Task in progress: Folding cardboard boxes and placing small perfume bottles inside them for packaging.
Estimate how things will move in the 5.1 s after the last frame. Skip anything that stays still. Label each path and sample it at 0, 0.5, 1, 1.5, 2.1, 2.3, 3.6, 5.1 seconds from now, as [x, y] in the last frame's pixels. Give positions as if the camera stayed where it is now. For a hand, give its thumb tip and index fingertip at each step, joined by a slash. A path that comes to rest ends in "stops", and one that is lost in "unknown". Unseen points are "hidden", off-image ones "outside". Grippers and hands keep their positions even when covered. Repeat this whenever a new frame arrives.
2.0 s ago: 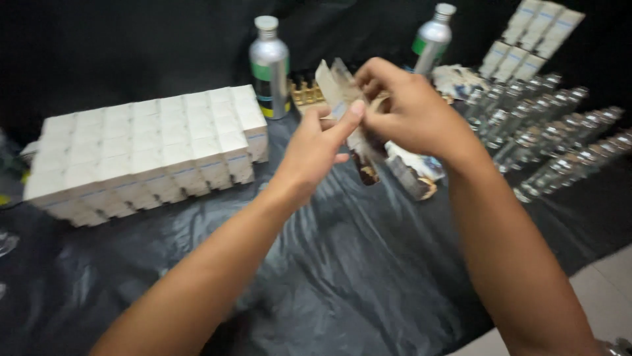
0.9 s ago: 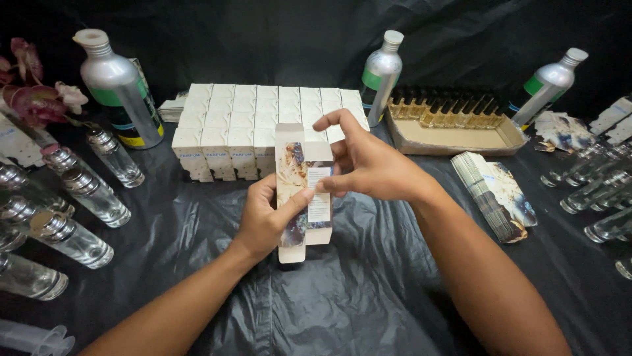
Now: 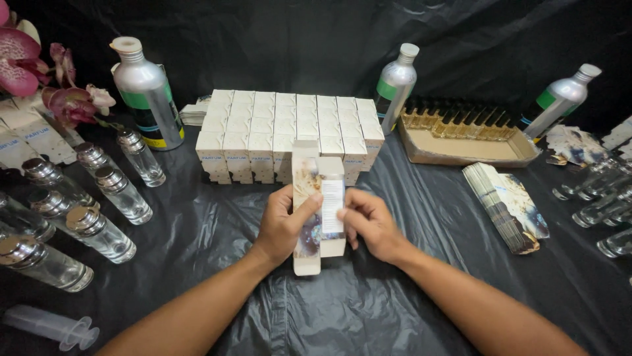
printed cardboard perfume box: [317, 207] [315, 208] [316, 212] [320, 216] [322, 215] [340, 244] [316, 217] [319, 223]
left hand: [326, 192]/[314, 206] [320, 195]/[310, 209] [324, 200]/[314, 211] [335, 200]/[322, 212] [228, 164]/[303, 175] [290, 175]/[335, 207] [317, 195]/[313, 212] [323, 203]/[317, 219]
right hand: [338, 210]/[340, 218] [331, 227]/[337, 231] [337, 212]/[340, 216] [342, 200]/[342, 209] [348, 206]/[347, 195] [360, 224]/[348, 195] [335, 233]/[337, 231] [338, 208]/[339, 217]

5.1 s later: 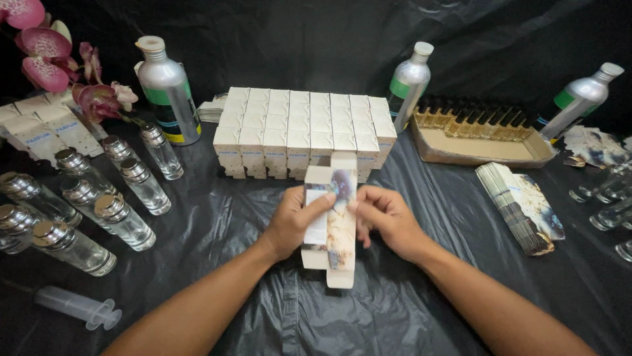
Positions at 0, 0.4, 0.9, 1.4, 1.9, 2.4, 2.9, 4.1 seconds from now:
printed cardboard perfume box: [332, 218] [331, 218] [330, 199] [339, 205] stops
left hand: [337, 198]/[330, 213] [333, 195]/[328, 209] [331, 183]/[326, 169] [345, 207]/[335, 176] [349, 215]/[331, 179] [347, 219]/[329, 184] [350, 222]/[329, 185] [347, 217]/[328, 184]
right hand: [351, 204]/[352, 213] [350, 213]/[353, 218] [346, 211]/[341, 206] [368, 173]/[364, 172] [341, 120]/[334, 132] [332, 145]/[330, 154] [340, 158]/[330, 152] [341, 152]/[328, 150]

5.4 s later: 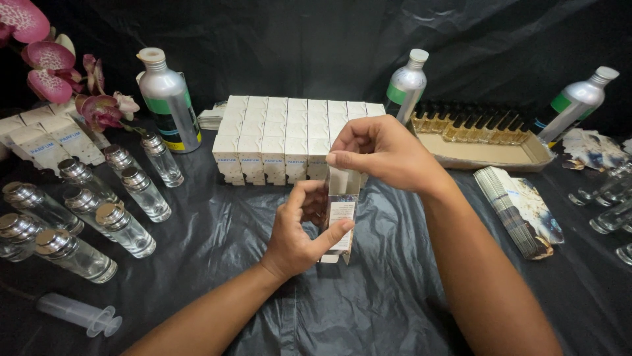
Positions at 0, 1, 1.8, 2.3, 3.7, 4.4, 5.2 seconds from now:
printed cardboard perfume box: [341, 211] [341, 210] [327, 200] [329, 204] [326, 198] [365, 216] [429, 177]
left hand: [351, 225]/[332, 189] [351, 224]/[332, 190] [335, 207]/[308, 159] [336, 209]/[327, 174] [318, 191]/[289, 179] [375, 239]/[359, 183] [430, 191]/[423, 165]
right hand: [330, 160]/[329, 155] [336, 169]/[330, 154] [337, 175]/[326, 168] [329, 138]/[324, 145] [339, 221]/[325, 169] [369, 211]/[349, 165] [464, 121]/[463, 113]

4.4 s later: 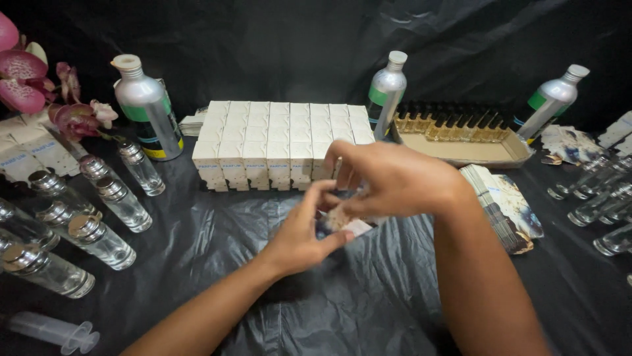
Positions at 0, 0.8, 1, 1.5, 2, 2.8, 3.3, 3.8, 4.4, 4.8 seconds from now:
printed cardboard perfume box: [346, 218] [410, 176] [413, 177] [410, 191] [356, 198] [339, 206] [339, 206] [340, 197] stops
small amber perfume bottle with black cap: [433, 129] [435, 133] [435, 134] [436, 136] [416, 98] [348, 185] hidden hidden hidden hidden
left hand: [356, 240]/[339, 185] [412, 191]/[404, 165] [412, 191]/[406, 161] [410, 206]/[405, 174] [358, 213]/[356, 181] [345, 212]/[339, 178] [342, 213]/[338, 178] [341, 214]/[326, 165] [341, 213]/[333, 174] [343, 210]/[352, 182]
right hand: [348, 213]/[327, 168] [443, 121]/[442, 112] [439, 127]/[434, 112] [444, 135]/[438, 130] [426, 89]/[431, 78] [345, 190]/[344, 180] [346, 195]/[341, 178] [349, 173]/[360, 166] [354, 201]/[349, 183] [363, 145]/[351, 149]

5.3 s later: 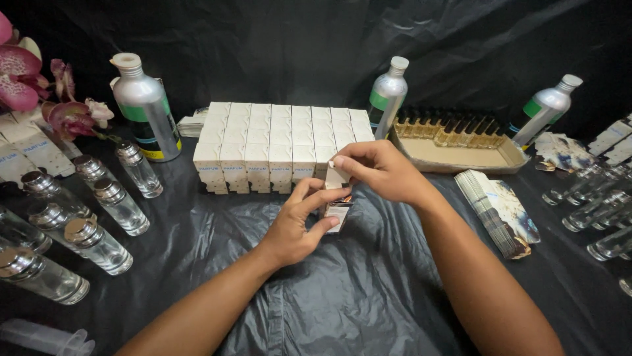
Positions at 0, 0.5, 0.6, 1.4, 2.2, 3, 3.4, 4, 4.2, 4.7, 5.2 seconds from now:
left hand: [338, 218]/[349, 192] [335, 215]/[346, 188] [333, 215]/[343, 188] [334, 217]/[342, 192] [333, 217]/[341, 193] [334, 218]/[342, 194] [333, 218]/[341, 195] [330, 215]/[339, 191] [328, 213]/[323, 183] [328, 214]/[311, 183] [329, 211]/[325, 192]
right hand: [334, 160]/[327, 167] [337, 164]/[326, 163] [338, 166]/[325, 162] [327, 163]/[323, 165] [340, 165]/[324, 162] [328, 164]/[322, 166] [333, 166]/[324, 165] [336, 175]/[327, 164] [336, 178]/[329, 175] [332, 198]/[332, 192] [340, 211]/[332, 198]

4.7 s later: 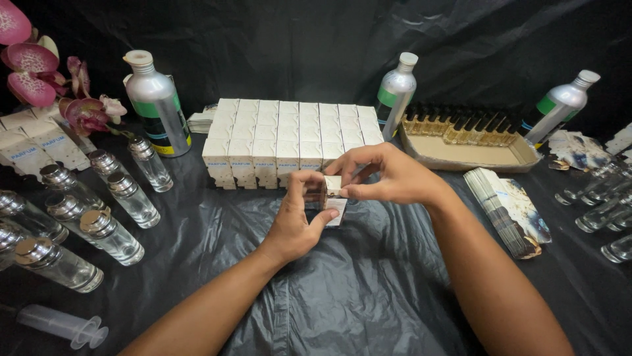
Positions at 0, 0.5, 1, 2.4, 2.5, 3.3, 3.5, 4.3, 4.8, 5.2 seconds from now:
printed cardboard perfume box: [335, 202] [343, 202] [349, 205] [386, 192] [386, 192] [371, 193] [365, 198] [335, 203] stops
left hand: [336, 210]/[319, 179] [337, 207]/[333, 188] [346, 214]/[336, 171] [382, 225]/[368, 189] [385, 225]/[369, 190] [398, 206]/[371, 191] [367, 197]/[359, 187] [343, 224]/[340, 194] stops
right hand: [340, 194]/[340, 188] [348, 207]/[340, 194] [355, 208]/[349, 189] [383, 217]/[384, 165] [382, 219]/[383, 163] [385, 218]/[379, 157] [396, 208]/[375, 155] [365, 210]/[363, 188] [362, 207]/[358, 180] [362, 210]/[358, 187]

